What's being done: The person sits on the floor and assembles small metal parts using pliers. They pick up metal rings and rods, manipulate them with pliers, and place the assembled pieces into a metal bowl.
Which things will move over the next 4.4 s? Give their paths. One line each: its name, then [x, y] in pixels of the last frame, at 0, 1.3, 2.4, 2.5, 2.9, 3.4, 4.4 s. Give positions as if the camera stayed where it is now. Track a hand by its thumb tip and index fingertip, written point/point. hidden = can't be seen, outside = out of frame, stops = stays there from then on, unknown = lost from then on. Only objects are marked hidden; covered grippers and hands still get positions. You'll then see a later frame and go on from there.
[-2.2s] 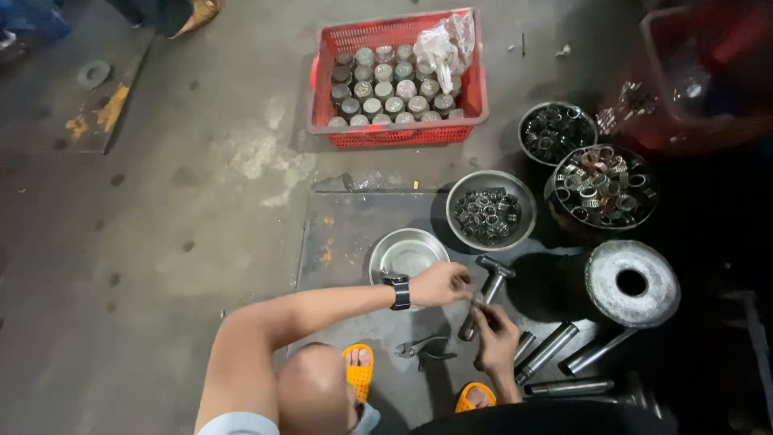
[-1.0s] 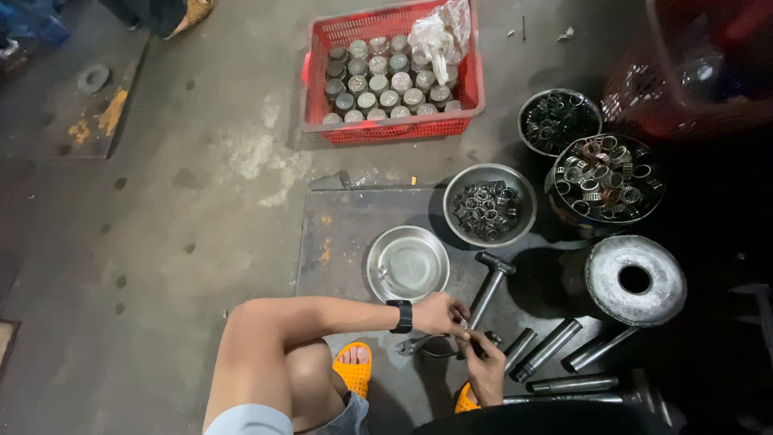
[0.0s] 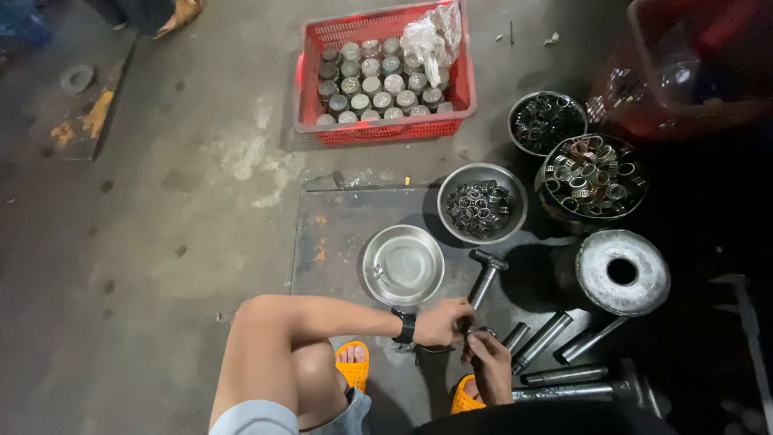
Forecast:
small metal bearing cage ring: [466, 329] outside [441, 352] [436, 338] [438, 324] [437, 323] hidden
left hand: [464, 340]/[473, 322] outside [443, 363]/[449, 356] [438, 348]/[443, 341] [438, 335]/[444, 327] [446, 334]/[449, 328] [425, 251]/[427, 250]
right hand: [469, 339]/[466, 340] outside outside outside outside outside [462, 338]/[464, 323]

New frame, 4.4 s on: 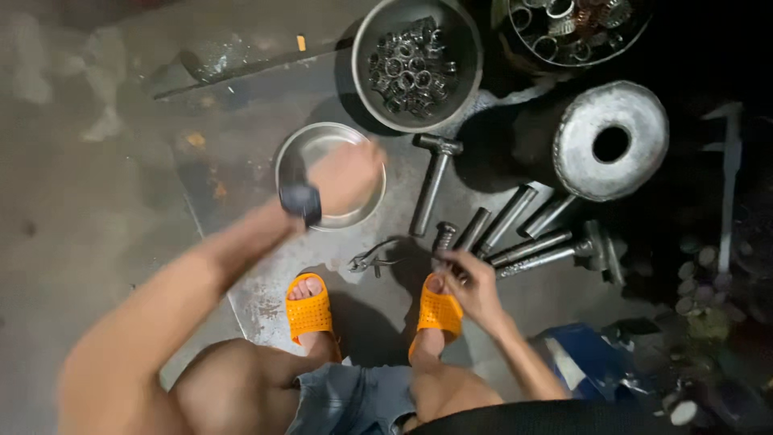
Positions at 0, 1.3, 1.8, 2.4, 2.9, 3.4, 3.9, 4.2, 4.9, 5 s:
small metal bearing cage ring: hidden hidden hidden [433, 53] [420, 59] [408, 130] [290, 197] [266, 210] [327, 271] [324, 280]
left hand: [370, 172]/[372, 169] [415, 42]/[421, 38] [405, 48]/[431, 18] [430, 52]/[436, 44] [419, 76]/[416, 53] [409, 156]/[414, 148] [297, 207]/[292, 192] [263, 200]/[260, 191] [337, 275]/[328, 261] [328, 286]/[324, 274]
right hand: [437, 269]/[437, 253] [437, 266]/[430, 258] [440, 261]/[433, 255] [442, 265]/[435, 258] [425, 282]/[418, 272] [436, 257]/[433, 240] [270, 79]/[281, 77] [213, 140]/[213, 122] [250, 94]/[239, 80] [243, 106]/[228, 105]

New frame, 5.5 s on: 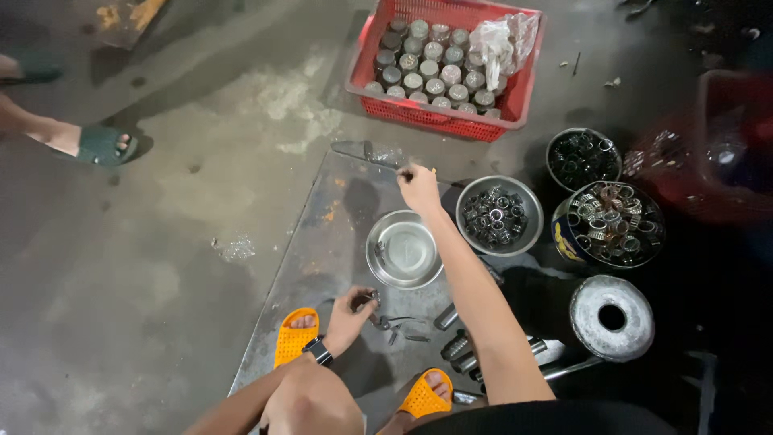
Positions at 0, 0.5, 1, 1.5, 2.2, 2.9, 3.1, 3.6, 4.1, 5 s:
small metal bearing cage ring: [373, 296] [384, 289] [357, 258] [358, 243] [367, 245] [371, 248] [372, 248] [362, 242] [371, 243] [367, 246]
left hand: [375, 301]/[375, 296] [385, 292]/[387, 284] [356, 264]/[356, 263] [356, 246]/[359, 245] [364, 250]/[366, 245] [369, 254]/[371, 249] [370, 252]/[374, 247] [359, 248]/[363, 243] [372, 249]/[373, 244] [364, 249]/[367, 245]
right hand: [401, 178]/[397, 175] [429, 180]/[428, 177] [397, 253]/[405, 258] [378, 253]/[381, 252] [372, 250]/[373, 257] [381, 251]/[380, 252] [376, 249]/[380, 254] [376, 254]/[382, 251] [381, 244]/[384, 241] [375, 255]/[381, 252]

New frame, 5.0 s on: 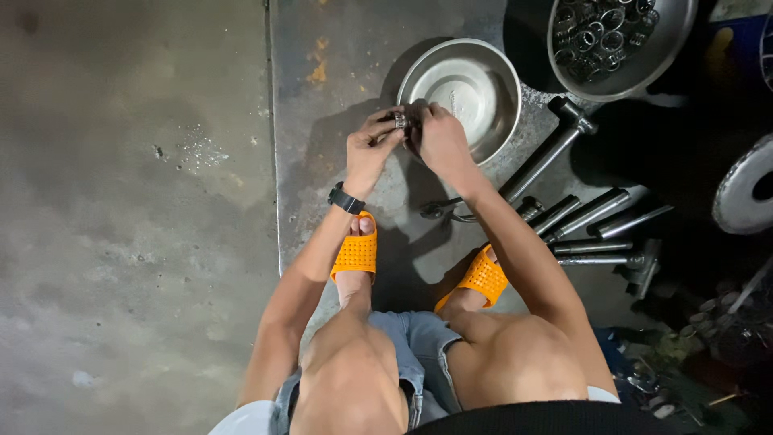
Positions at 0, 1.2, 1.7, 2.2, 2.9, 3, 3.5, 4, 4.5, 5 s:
metal pliers: [446, 210] [446, 210] [446, 210] [446, 210] [445, 209] [448, 209] [468, 151] [450, 133] stops
small metal bearing cage ring: [400, 120] [404, 124] [404, 125] [416, 131] [418, 122] [423, 123] [435, 123] [430, 122] stops
left hand: [400, 129]/[402, 121] [408, 133]/[406, 127] [407, 133]/[407, 123] [416, 144]/[419, 135] [413, 126]/[419, 121] [415, 125]/[423, 122] [430, 124]/[436, 131] [429, 120]/[432, 128] stops
right hand: [412, 129]/[420, 121] [433, 121]/[443, 115] [436, 126]/[438, 118] [418, 136]/[427, 128] [459, 213]/[455, 194] [466, 219]/[463, 204] [467, 171]/[477, 176] [456, 148]/[468, 141] [456, 151]/[468, 158] [457, 146]/[467, 148]

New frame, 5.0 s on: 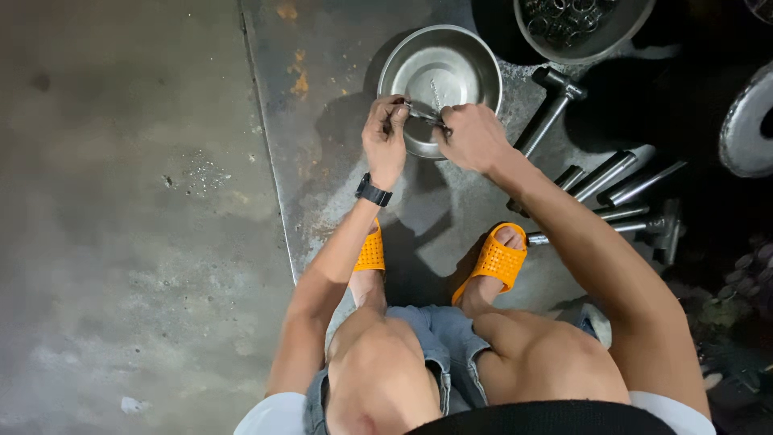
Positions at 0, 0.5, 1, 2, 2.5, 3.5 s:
metal pliers: [429, 116] [427, 116] [440, 187] [414, 213] stops
small metal bearing cage ring: [403, 106] [402, 106] [375, 101] [378, 111] [388, 112] [390, 116]
left hand: [399, 105]/[406, 119] [401, 102]/[403, 118] [366, 95]/[377, 102] [377, 117]/[379, 109] [387, 121]/[390, 113] [388, 124]/[391, 116]
right hand: [438, 132]/[450, 133] [442, 130]/[452, 130] [449, 171]/[447, 164] [409, 115]/[410, 109] [398, 115]/[399, 106] [408, 112]/[417, 109]

